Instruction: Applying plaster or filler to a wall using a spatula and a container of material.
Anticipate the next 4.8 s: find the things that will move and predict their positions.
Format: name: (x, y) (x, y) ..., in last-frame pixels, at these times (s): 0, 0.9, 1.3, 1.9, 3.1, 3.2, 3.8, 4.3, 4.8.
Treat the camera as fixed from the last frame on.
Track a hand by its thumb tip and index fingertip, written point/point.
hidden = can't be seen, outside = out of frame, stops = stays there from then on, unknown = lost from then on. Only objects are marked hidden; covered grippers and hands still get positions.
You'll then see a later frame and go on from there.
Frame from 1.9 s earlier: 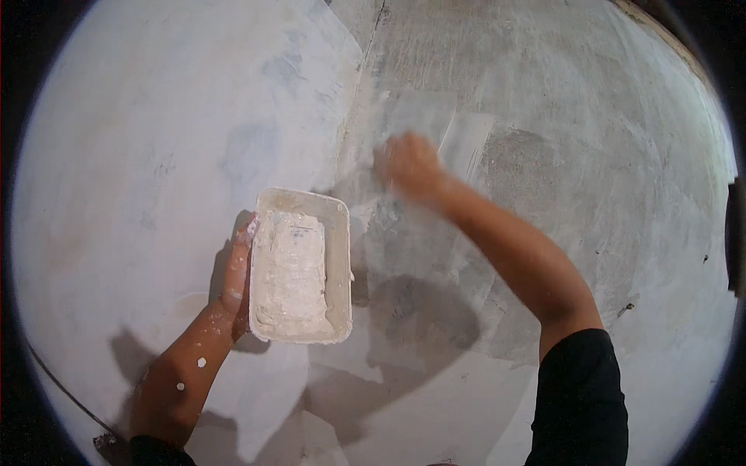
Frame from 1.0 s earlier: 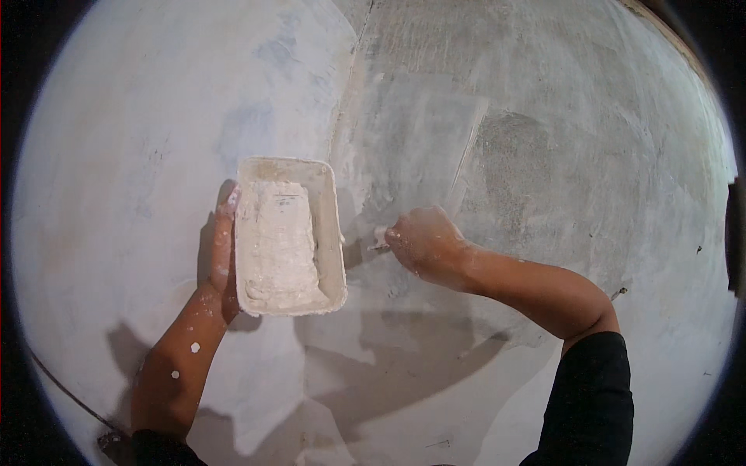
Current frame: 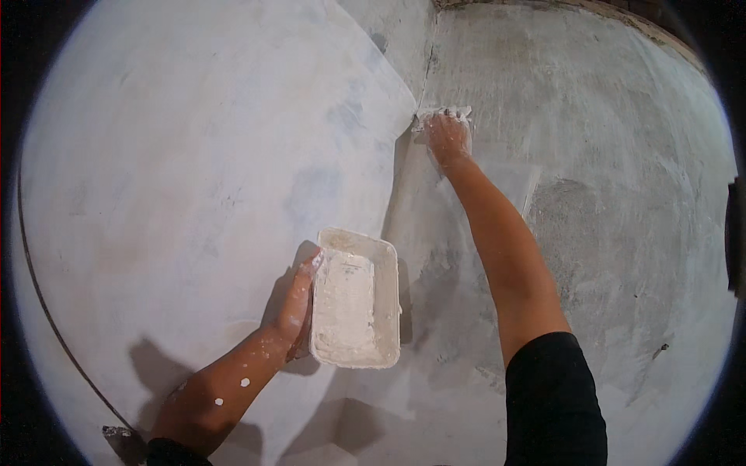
plaster-covered wide spatula: (443, 116) (453, 100) (410, 170) (428, 137) (482, 133) (471, 100) (461, 190) (489, 208) (469, 104)
right hand: (429, 130)/(428, 121) (442, 110)/(440, 106) (413, 168)/(416, 158) (427, 150)/(426, 142) (484, 152)/(471, 147) (478, 107)/(472, 106) (474, 204)/(457, 191) (481, 218)/(479, 205) (474, 112)/(471, 107)

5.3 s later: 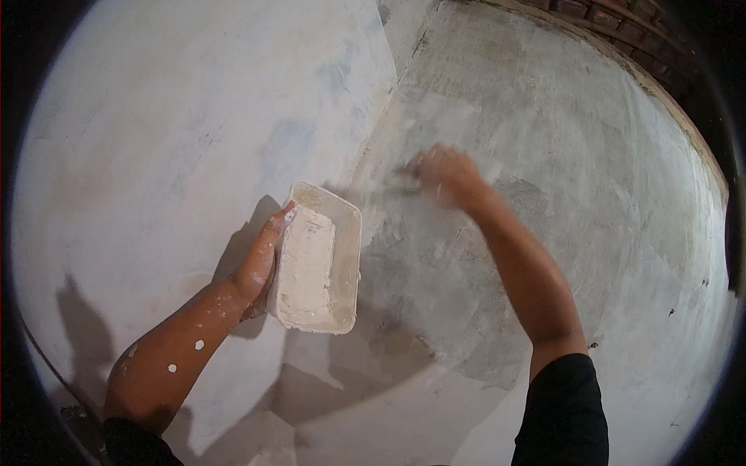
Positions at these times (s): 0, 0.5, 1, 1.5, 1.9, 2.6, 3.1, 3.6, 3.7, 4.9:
rectangular plastic tub of plaster: (317, 259) (313, 258) (319, 261) (312, 259) (299, 259) (309, 264) (276, 298) (271, 316) (274, 311) (277, 321)
plaster-covered wide spatula: (413, 168) (433, 195) (428, 94) (400, 182) (515, 129) (496, 171) (384, 269) (337, 313) (335, 312) (311, 353)
left hand: (285, 202)/(317, 216) (274, 202)/(307, 214) (290, 203)/(314, 220) (288, 206)/(311, 220) (271, 201)/(304, 212) (270, 220)/(284, 213) (245, 265)/(256, 264) (246, 290)/(250, 295) (251, 286)/(252, 289) (259, 300)/(256, 300)
right hand: (424, 175)/(418, 164) (429, 218)/(428, 208) (422, 104)/(418, 97) (387, 210)/(381, 202) (504, 143)/(501, 134) (480, 194)/(476, 182) (389, 280)/(384, 267) (349, 321)/(347, 311) (346, 321)/(344, 311) (317, 371)/(312, 350)

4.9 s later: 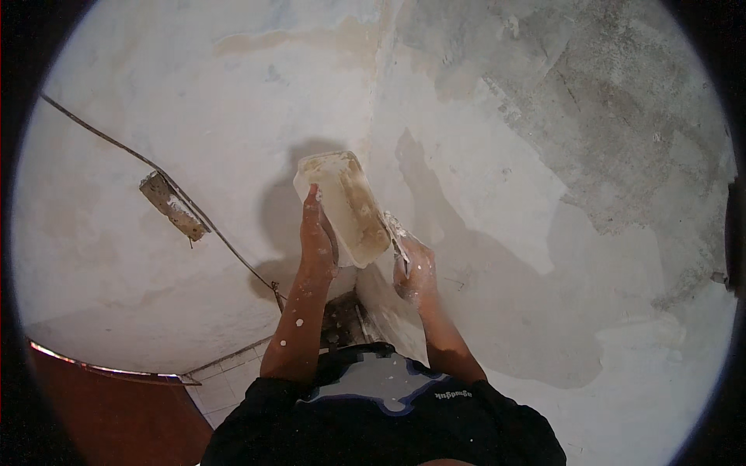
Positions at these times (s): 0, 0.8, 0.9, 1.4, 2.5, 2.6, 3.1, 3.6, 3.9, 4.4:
rectangular plastic tub of plaster: (343, 207) (330, 201) (315, 200) (328, 200) (345, 199) (348, 206) (363, 205) (430, 150) (451, 144) (450, 85)
plaster-covered wide spatula: (397, 240) (404, 233) (412, 230) (405, 221) (404, 217) (400, 212) (438, 175) (605, 120) hidden hidden
left hand: (311, 191)/(332, 180) (287, 187)/(308, 171) (276, 194)/(296, 183) (327, 220)/(305, 184) (350, 227)/(326, 181) (349, 228)/(327, 187) (344, 202)/(348, 178) (384, 120)/(419, 107) (401, 97)/(463, 90) (355, 19)/outside
right hand: (399, 260)/(396, 238) (404, 252)/(410, 236) (416, 245)/(423, 231) (413, 235)/(418, 221) (397, 247)/(405, 226) (396, 243)/(406, 220) (434, 213)/(442, 189) (580, 180)/(605, 149) unknown

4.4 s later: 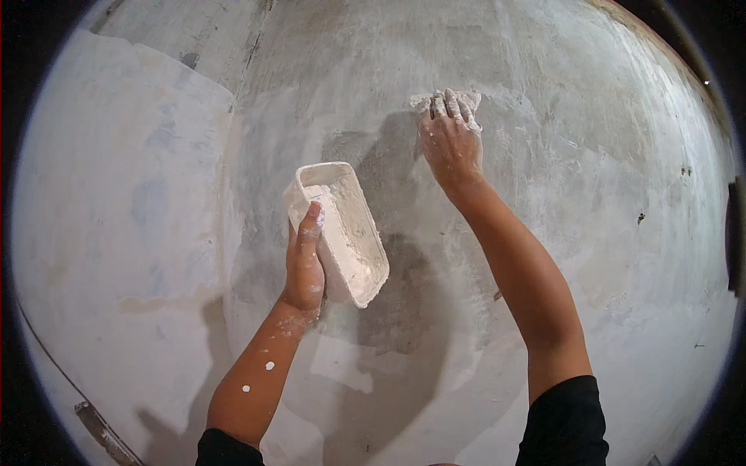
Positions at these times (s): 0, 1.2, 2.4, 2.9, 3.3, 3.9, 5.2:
rectangular plastic tub of plaster: (339, 233) hidden (292, 256) (293, 255) (292, 266) (308, 272) (293, 268)
plaster-covered wide spatula: (446, 105) (451, 80) (396, 91) (385, 105) (320, 102) (489, 79) (449, 101)
right hand: (431, 123)/(434, 102) (451, 94)/(455, 90) (365, 93)/(365, 91) (351, 101)/(351, 97) (330, 99)/(328, 96) (499, 82)/(499, 74) (410, 93)/(408, 88)

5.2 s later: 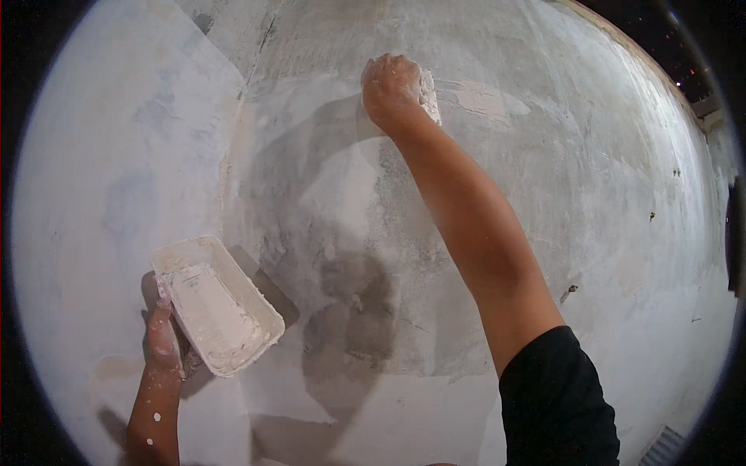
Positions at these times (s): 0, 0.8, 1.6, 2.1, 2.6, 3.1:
plaster-covered wide spatula: (427, 96) (301, 88) (470, 91) (402, 113) (420, 102) (471, 71)
right hand: (377, 85)/(376, 80) (301, 109)/(302, 104) (493, 105)/(482, 94) (414, 131)/(399, 124) (375, 102)/(378, 100) (468, 84)/(466, 85)

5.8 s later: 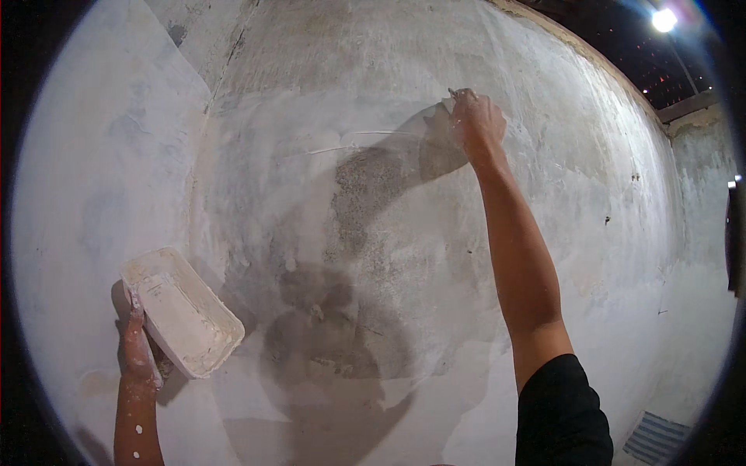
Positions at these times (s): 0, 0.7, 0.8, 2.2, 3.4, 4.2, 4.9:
rectangular plastic tub of plaster: (182, 312) (186, 314) (186, 317) (209, 332) (204, 337) (205, 344) (208, 343)
plaster-covered wide spatula: (455, 103) (266, 171) (354, 119) (304, 146) (297, 231) (301, 211) (303, 190)
left hand: (132, 299)/(148, 291) (138, 295)/(159, 287) (137, 297)/(159, 290) (163, 319)/(186, 305) (161, 331)/(180, 319) (155, 334)/(176, 321) (156, 336)/(178, 321)
right hand: (458, 110)/(458, 98) (284, 188)/(273, 176) (362, 137)/(347, 119) (259, 162)/(253, 147) (256, 256)/(249, 251) (259, 231)/(256, 229) (289, 224)/(277, 212)

